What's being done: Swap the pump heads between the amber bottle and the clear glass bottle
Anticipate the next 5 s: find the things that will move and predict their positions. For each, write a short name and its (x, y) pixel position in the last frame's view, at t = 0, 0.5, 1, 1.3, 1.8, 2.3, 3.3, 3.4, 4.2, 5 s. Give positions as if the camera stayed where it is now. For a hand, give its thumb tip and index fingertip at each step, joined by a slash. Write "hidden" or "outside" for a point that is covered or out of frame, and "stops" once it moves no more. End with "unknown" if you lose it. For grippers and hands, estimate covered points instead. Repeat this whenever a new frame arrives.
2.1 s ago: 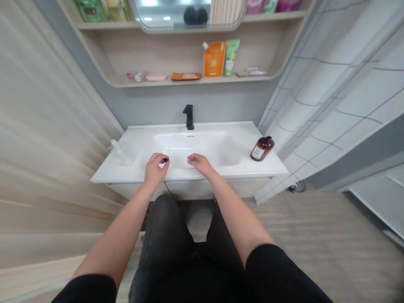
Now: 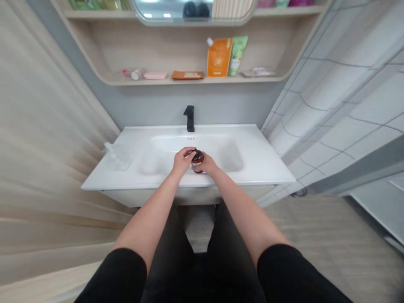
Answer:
amber bottle with white label: (198, 162) (197, 161) (197, 161) (197, 161) (197, 161) (197, 160) (198, 160) (198, 159) (242, 158) (225, 162)
black bottle cap: (196, 152) (194, 154) (195, 154) (195, 154) (194, 155) (194, 154) (195, 153) (195, 152) (248, 148) (228, 152)
left hand: (194, 152)/(194, 149) (196, 154)/(193, 153) (190, 153)/(189, 147) (192, 153)/(191, 148) (196, 155)/(191, 149) (197, 154)/(192, 149) (196, 152)/(195, 150) (192, 153)/(191, 148) (174, 169)/(172, 171) (177, 166)/(178, 162)
right hand: (192, 168)/(196, 157) (192, 169)/(196, 159) (193, 169)/(197, 158) (193, 169)/(197, 159) (193, 169)/(197, 159) (195, 169)/(198, 160) (193, 168)/(197, 159) (192, 166)/(196, 156) (233, 159)/(241, 151) (217, 166)/(225, 155)

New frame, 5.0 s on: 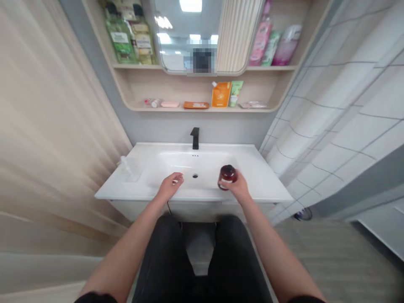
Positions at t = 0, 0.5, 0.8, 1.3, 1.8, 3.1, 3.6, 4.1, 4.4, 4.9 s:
amber bottle with white label: (227, 178) (167, 189) (115, 183) stops
black bottle cap: (229, 169) (160, 180) (106, 177) (107, 172) stops
clear glass bottle: (132, 174) (132, 174) (132, 174) (132, 174) hidden (197, 178) stops
left hand: (183, 180)/(184, 176) (172, 187)/(162, 175) (124, 177)/(106, 174) (122, 167)/(106, 157) unknown
right hand: (219, 181)/(226, 171) (178, 200)/(181, 179) (214, 182)/(214, 179) (213, 184)/(212, 181) (213, 183)/(212, 182) (192, 187)/(198, 175) stops

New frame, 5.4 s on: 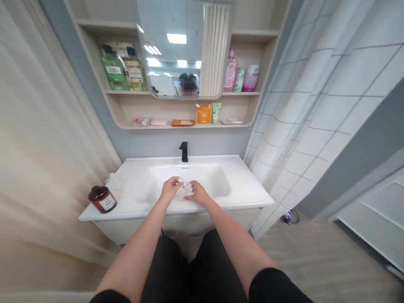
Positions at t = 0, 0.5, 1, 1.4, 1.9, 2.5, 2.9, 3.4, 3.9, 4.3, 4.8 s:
amber bottle with white label: (104, 199) (104, 199) (104, 199) (104, 199) (104, 199) (104, 199) (104, 199) (103, 199) (126, 198) (181, 215) (186, 232)
black bottle cap: (95, 190) (95, 190) (95, 190) (95, 190) (95, 190) (95, 190) (95, 190) (95, 191) (121, 188) (183, 206) (186, 225)
clear glass bottle: (188, 189) (187, 189) (197, 184) (247, 183) (246, 185) (246, 184) (246, 184) (246, 184) stops
small white translucent cap: (181, 181) (172, 180) (154, 191) (155, 190) (150, 191) (143, 190) (138, 190) (131, 189) stops
left hand: (183, 181)/(181, 179) (177, 179)/(173, 176) (157, 191)/(156, 189) (158, 191)/(156, 190) (152, 191)/(151, 188) (133, 187)/(133, 187) (141, 200)/(139, 197) (108, 194)/(78, 190) (136, 197)/(122, 193) (190, 221)/(181, 208) (194, 245)/(186, 219)
right hand: (184, 200)/(189, 185) (184, 199)/(189, 185) (189, 190)/(198, 181) (237, 182)/(249, 180) (239, 183)/(252, 180) (240, 183)/(252, 180) (239, 183)/(252, 180) (238, 184)/(253, 179) (222, 198)/(223, 195) (171, 207)/(186, 208) (184, 240)/(176, 215)

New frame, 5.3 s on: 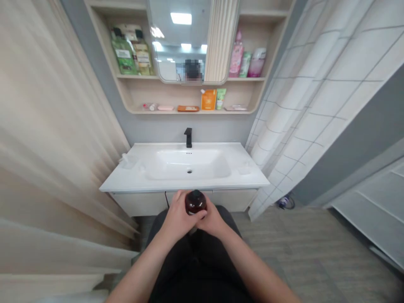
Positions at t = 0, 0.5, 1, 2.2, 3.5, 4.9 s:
amber bottle with white label: (196, 204) (196, 209) (195, 211) (204, 199) (164, 177) (182, 164)
black bottle cap: (196, 195) (193, 195) (193, 200) hidden (124, 178) (124, 178)
clear glass bottle: (244, 168) (244, 168) (244, 168) (244, 168) (244, 168) (193, 165)
left hand: (200, 208)/(194, 191) (202, 199)/(196, 190) (200, 204)/(202, 192) (129, 174)/(125, 175) (172, 177)/(162, 168) (187, 168)/(184, 159)
right hand: (188, 221)/(192, 194) (186, 224)/(190, 195) (185, 228)/(190, 196) (197, 210)/(202, 189) (238, 168)/(256, 161) (193, 172)/(195, 162)

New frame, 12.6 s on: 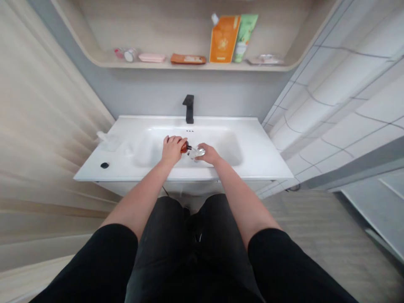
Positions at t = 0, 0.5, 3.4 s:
amber bottle with white label: (179, 146) (179, 145) (164, 143)
left hand: (181, 148)/(187, 140) (181, 149)/(188, 140) (173, 147)/(164, 133)

